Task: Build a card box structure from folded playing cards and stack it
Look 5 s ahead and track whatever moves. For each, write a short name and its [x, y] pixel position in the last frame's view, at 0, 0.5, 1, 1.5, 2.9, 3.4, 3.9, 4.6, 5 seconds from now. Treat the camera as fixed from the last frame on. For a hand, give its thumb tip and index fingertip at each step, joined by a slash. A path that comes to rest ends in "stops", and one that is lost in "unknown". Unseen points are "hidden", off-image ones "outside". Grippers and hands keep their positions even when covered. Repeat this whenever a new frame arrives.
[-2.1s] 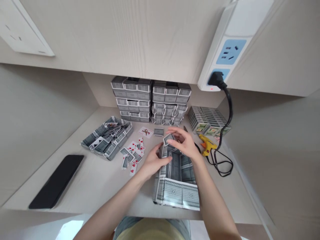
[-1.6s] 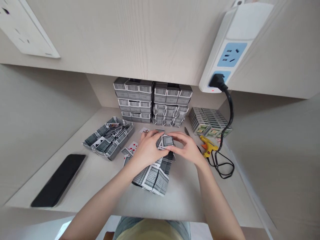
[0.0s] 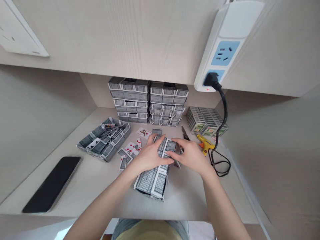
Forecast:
left hand: [172, 163]/[165, 136] [169, 159]/[165, 136] [149, 145]/[153, 133] [148, 147]/[150, 137] [146, 147]/[149, 138] [146, 147]/[149, 138] [147, 147]/[149, 138] [147, 149]/[150, 142] [147, 146]/[147, 140]

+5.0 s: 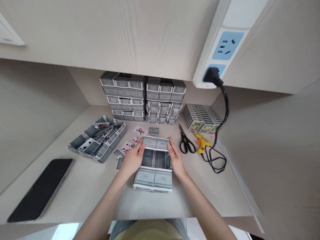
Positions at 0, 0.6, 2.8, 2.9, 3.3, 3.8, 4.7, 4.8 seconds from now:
open box made of playing cards: [154, 163] [154, 164] [158, 161] [159, 161] [161, 157] [163, 159] [163, 167] [162, 167]
folded playing card piece: hidden hidden hidden hidden hidden [123, 160] [118, 153] [120, 151]
left hand: [144, 145]/[143, 139] [150, 147]/[152, 135] [138, 144]/[140, 141] [136, 147]/[137, 143] [139, 146]/[138, 145] [127, 157]/[124, 153] [116, 154]/[120, 150] [120, 151]/[123, 147]
right hand: [170, 146]/[171, 137] [161, 154]/[161, 137] unknown

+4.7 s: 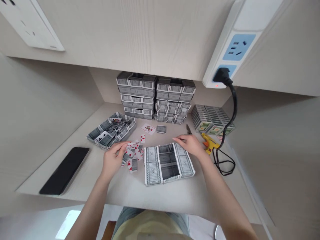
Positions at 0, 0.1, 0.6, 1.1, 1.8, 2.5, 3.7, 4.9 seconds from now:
folded playing card piece: [128, 146] [130, 144] [149, 140] [159, 148] [162, 150] stops
left hand: [126, 146]/[130, 143] [130, 143]/[133, 141] [155, 148]/[155, 139] [157, 153]/[157, 147] stops
right hand: [175, 140]/[174, 142] [174, 136]/[171, 136] [168, 145]/[163, 145] [179, 145]/[175, 144] [170, 155]/[170, 156] [170, 154]/[170, 156] [168, 153]/[167, 155] [164, 152]/[159, 148]

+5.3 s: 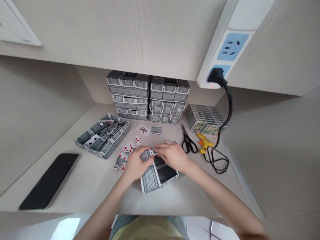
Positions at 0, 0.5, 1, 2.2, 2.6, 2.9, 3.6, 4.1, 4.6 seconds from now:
right hand: [159, 154]/[155, 153] [159, 157]/[160, 158] [159, 156]/[159, 158] [158, 157]/[157, 157] [159, 156]/[156, 155] [160, 156]/[154, 153] stops

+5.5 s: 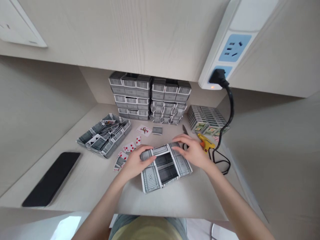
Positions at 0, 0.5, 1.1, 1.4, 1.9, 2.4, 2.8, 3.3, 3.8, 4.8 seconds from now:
left hand: [154, 157]/[154, 149] [160, 155]/[161, 147] [161, 156]/[162, 150] [161, 156]/[162, 149] [161, 157]/[163, 151] [161, 158]/[166, 150] [163, 154]/[167, 150] [162, 157]/[161, 148] [163, 157]/[162, 149] [149, 138]/[143, 126]
right hand: [175, 147]/[173, 143] [167, 154]/[165, 143] [169, 153]/[166, 144] [171, 152]/[167, 143] [170, 151]/[165, 145] [170, 150]/[165, 147] [170, 152]/[166, 147] [171, 148]/[166, 145] [168, 150]/[166, 149] [187, 148]/[190, 145]

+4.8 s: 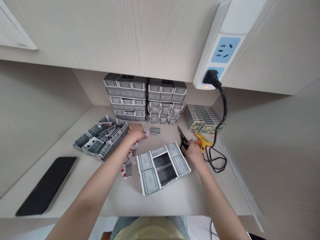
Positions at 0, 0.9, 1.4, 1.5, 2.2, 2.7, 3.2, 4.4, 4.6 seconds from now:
open box made of playing cards: [163, 168] [161, 169] [159, 171] [161, 175] [163, 178] stops
black scissors: [183, 139] [176, 139] [170, 136] [171, 138] [175, 137] [175, 138] [174, 138] [175, 146] [174, 146]
joker playing card: [145, 133] [153, 135] [152, 131] [152, 131] [151, 128] [148, 127] [150, 127] [154, 134] [153, 134]
folded playing card piece: [159, 151] [156, 152] [154, 154] [156, 156] [160, 159] stops
left hand: [147, 139]/[141, 127] [151, 133]/[151, 135] [150, 133]/[150, 133] [150, 132]/[150, 132] [149, 128]/[147, 128] [148, 131]/[148, 129] [148, 131]/[150, 129] [155, 137]/[153, 138] [155, 137]/[154, 137]
right hand: [185, 147]/[188, 144] [176, 143]/[175, 138] [171, 140]/[167, 136] [172, 140]/[167, 138] [178, 142]/[174, 141] [180, 137]/[172, 141] [180, 139]/[173, 143] [181, 151]/[174, 151] [180, 151]/[174, 151]

